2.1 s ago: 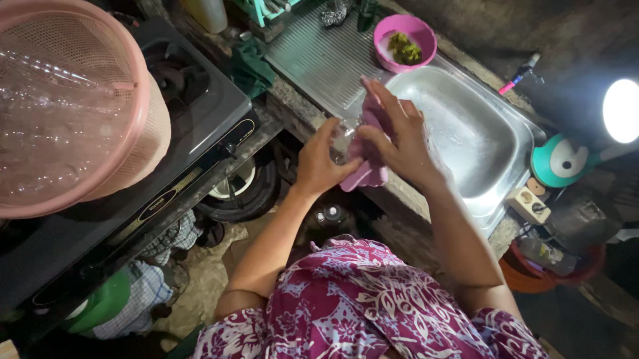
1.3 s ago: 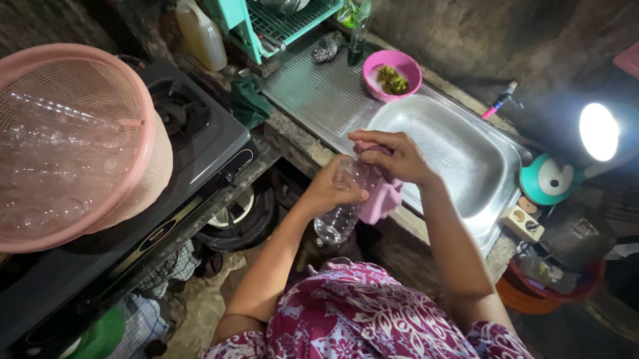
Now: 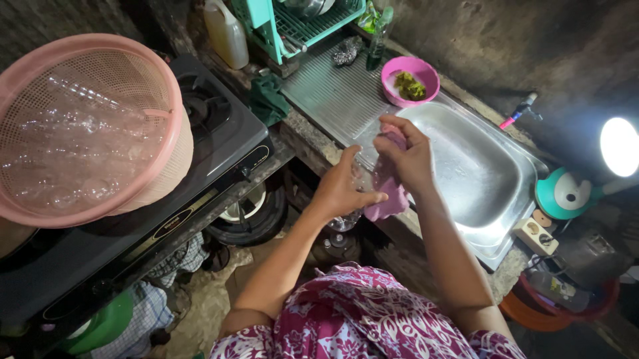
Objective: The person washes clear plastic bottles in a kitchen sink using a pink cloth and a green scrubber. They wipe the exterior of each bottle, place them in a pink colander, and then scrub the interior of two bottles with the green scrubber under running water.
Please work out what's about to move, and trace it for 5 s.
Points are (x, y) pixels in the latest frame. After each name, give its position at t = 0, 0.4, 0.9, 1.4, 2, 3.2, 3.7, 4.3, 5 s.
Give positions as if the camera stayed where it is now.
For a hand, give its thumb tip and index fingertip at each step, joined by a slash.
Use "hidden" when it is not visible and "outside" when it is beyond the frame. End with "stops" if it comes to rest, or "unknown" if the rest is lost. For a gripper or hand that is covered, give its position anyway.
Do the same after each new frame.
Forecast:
clear plastic bottle: (359, 184) (345, 156) (370, 187) (375, 169) (379, 201) (334, 163) (342, 184) (347, 195) (353, 187)
pink cloth: (388, 177) (364, 186) (386, 165) (394, 158) (394, 157) (369, 201) (388, 198) (361, 207) (364, 200)
left hand: (384, 201)/(356, 146) (349, 146)/(336, 134) (374, 171)/(364, 150) (383, 202)/(357, 151) (371, 207)/(390, 168) (327, 140)/(321, 151) (332, 163)/(336, 171) (347, 179)/(368, 197) (352, 174)/(373, 194)
right hand: (377, 143)/(382, 120) (358, 170)/(366, 138) (381, 139)/(372, 115) (379, 138)/(385, 129) (397, 152)/(387, 134) (375, 176)/(381, 163) (396, 199)/(404, 168) (362, 216)/(363, 189) (363, 200)/(370, 181)

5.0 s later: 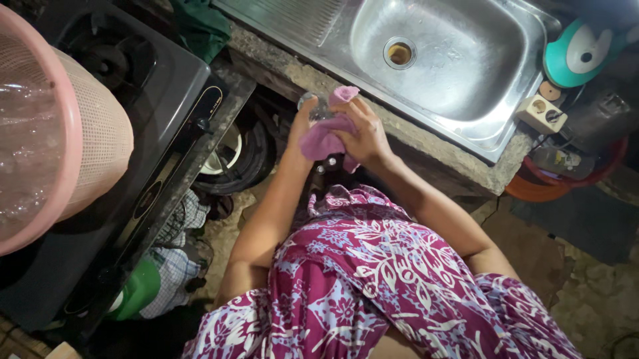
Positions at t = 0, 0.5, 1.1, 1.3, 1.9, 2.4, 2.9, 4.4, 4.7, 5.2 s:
clear plastic bottle: (318, 115) (318, 112) (317, 95) (329, 87) (357, 132) (348, 123) (355, 127) (323, 72) (325, 61) (363, 114)
pink cloth: (332, 132) (328, 131) (326, 131) (333, 118) (363, 82) (355, 84) (369, 70) (331, 108) (331, 119) (356, 71)
left hand: (313, 100)/(344, 117) (310, 95)/(341, 111) (323, 90)/(331, 89) (339, 97)/(333, 86) (353, 122)/(371, 110) (368, 140)/(336, 92) (358, 131)/(366, 96) (299, 48)/(323, 66) (309, 62)/(315, 59) (355, 101)/(346, 77)
right hand: (331, 132)/(333, 107) (337, 130)/(332, 104) (328, 124)/(337, 90) (330, 99)/(347, 70) (353, 60)/(346, 45) (351, 47)/(351, 46) (372, 43)/(368, 38) (343, 134)/(327, 98) (327, 114)/(344, 70) (351, 40)/(350, 14)

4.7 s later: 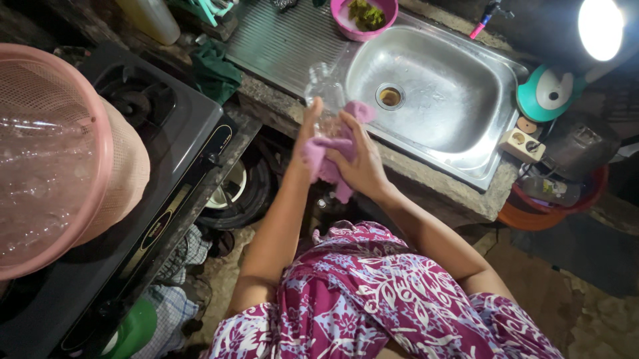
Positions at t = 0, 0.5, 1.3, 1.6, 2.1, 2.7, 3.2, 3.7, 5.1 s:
clear plastic bottle: (326, 107) (361, 151) (353, 151) (345, 144) (320, 120) (311, 120) (332, 141) (354, 163) (356, 161)
pink cloth: (332, 155) (353, 114) (363, 105) (353, 107) (323, 148) (363, 144) (357, 154) (374, 165) (372, 155)
left hand: (312, 107)/(318, 105) (353, 139)/(345, 120) (372, 157)/(347, 111) (340, 120)/(334, 109) (297, 93)/(333, 112) (294, 98)/(302, 107) (338, 135)/(324, 123) (356, 150)/(348, 140) (353, 152)/(350, 144)
right hand: (328, 150)/(343, 113) (348, 90)/(348, 69) (379, 62)/(367, 72) (348, 90)/(347, 85) (316, 159)/(331, 108) (367, 142)/(371, 121) (371, 150)/(355, 138) (388, 135)/(364, 129) (387, 131)/(374, 121)

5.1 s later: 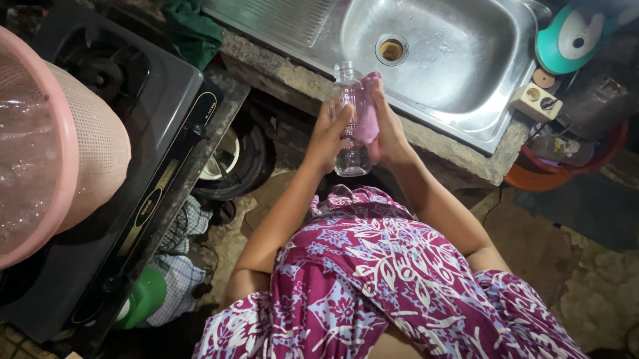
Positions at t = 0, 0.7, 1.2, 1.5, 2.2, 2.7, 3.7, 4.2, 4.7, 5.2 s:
clear plastic bottle: (350, 121) (315, 100) (320, 103) (311, 110) (323, 117) (330, 137) (24, 85) outside outside outside
pink cloth: (367, 113) (336, 118) (342, 137) (357, 140) (339, 133) (329, 107) (135, 117) outside (10, 50) (41, 41)
left hand: (347, 110)/(343, 101) (291, 73)/(337, 86) (294, 81)/(311, 106) (291, 91)/(303, 98) (307, 113)/(307, 100) (333, 131)/(307, 111) (16, 115)/(2, 93) (42, 98)/outside (56, 100)/(30, 78) (44, 81)/(40, 77)
right hand: (384, 84)/(369, 73) (329, 149)/(318, 130) (344, 155)/(341, 139) (352, 143)/(360, 125) (342, 153)/(335, 119) (320, 93)/(324, 67) (77, 93)/(68, 24) outside outside (2, 55)/outside

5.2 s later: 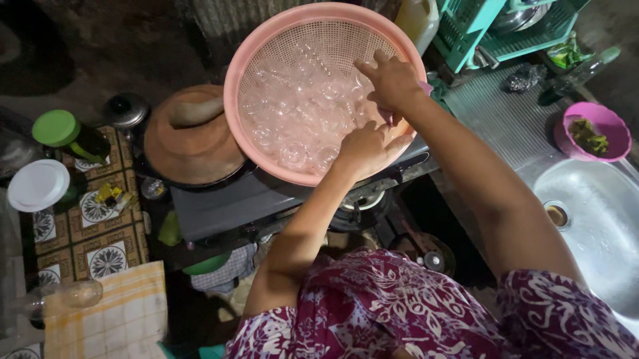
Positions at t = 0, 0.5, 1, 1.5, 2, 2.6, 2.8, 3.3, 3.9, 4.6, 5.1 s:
pink cloth: (399, 108) (393, 116) (395, 106) (364, 136) (309, 229) (211, 275) (192, 283) (191, 284) (228, 246) (447, 269) (599, 324)
clear plastic bottle: (62, 297) (62, 297) (62, 297) (62, 297) (62, 297) (62, 297) (62, 297) (39, 290) (184, 249) (428, 234) (534, 279)
left hand: (406, 140)/(387, 128) (397, 137)/(384, 123) (395, 128)/(383, 105) (316, 127)/(320, 121) (299, 221)/(297, 202) (182, 292)/(178, 296) (91, 305)/(72, 310) (63, 283)/(46, 279) (126, 235)/(128, 234) (430, 243)/(424, 231) (531, 249)/(554, 274)
right hand: (371, 100)/(357, 64) (378, 103)/(363, 68) (377, 84)/(385, 58) (401, 99)/(403, 90) (299, 226)/(295, 215) (205, 274)/(206, 265) (178, 274)/(175, 265) (184, 273)/(180, 263) (238, 213)/(216, 207) (461, 242)/(446, 240) outside/(624, 296)

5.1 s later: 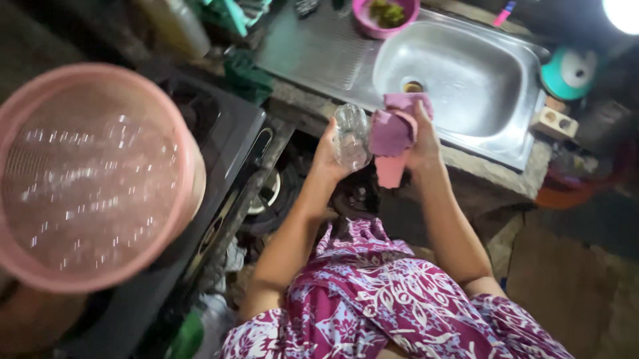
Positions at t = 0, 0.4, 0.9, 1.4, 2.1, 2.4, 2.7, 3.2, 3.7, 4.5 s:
pink cloth: (395, 135) (430, 119) (429, 115) (437, 118) (393, 123) (409, 121) (430, 110) (421, 106) (437, 104) (364, 109)
clear plastic bottle: (351, 137) (400, 123) (409, 111) (417, 112) (395, 106) (402, 123) (413, 142) (403, 144) (393, 139) (375, 92)
left hand: (331, 117)/(355, 122) (392, 98)/(412, 100) (406, 87)/(420, 99) (421, 94)/(421, 94) (397, 105)/(399, 92) (400, 116)/(398, 101) (412, 115)/(405, 109) (424, 154)/(395, 102) (400, 146)/(390, 103) (364, 84)/(377, 93)
right hand: (420, 101)/(394, 102) (448, 91)/(430, 95) (442, 85)/(424, 95) (459, 88)/(438, 94) (390, 109)/(401, 88) (409, 87)/(422, 71) (431, 77)/(417, 87) (435, 72)/(425, 82) (449, 66)/(430, 67) (358, 124)/(375, 95)

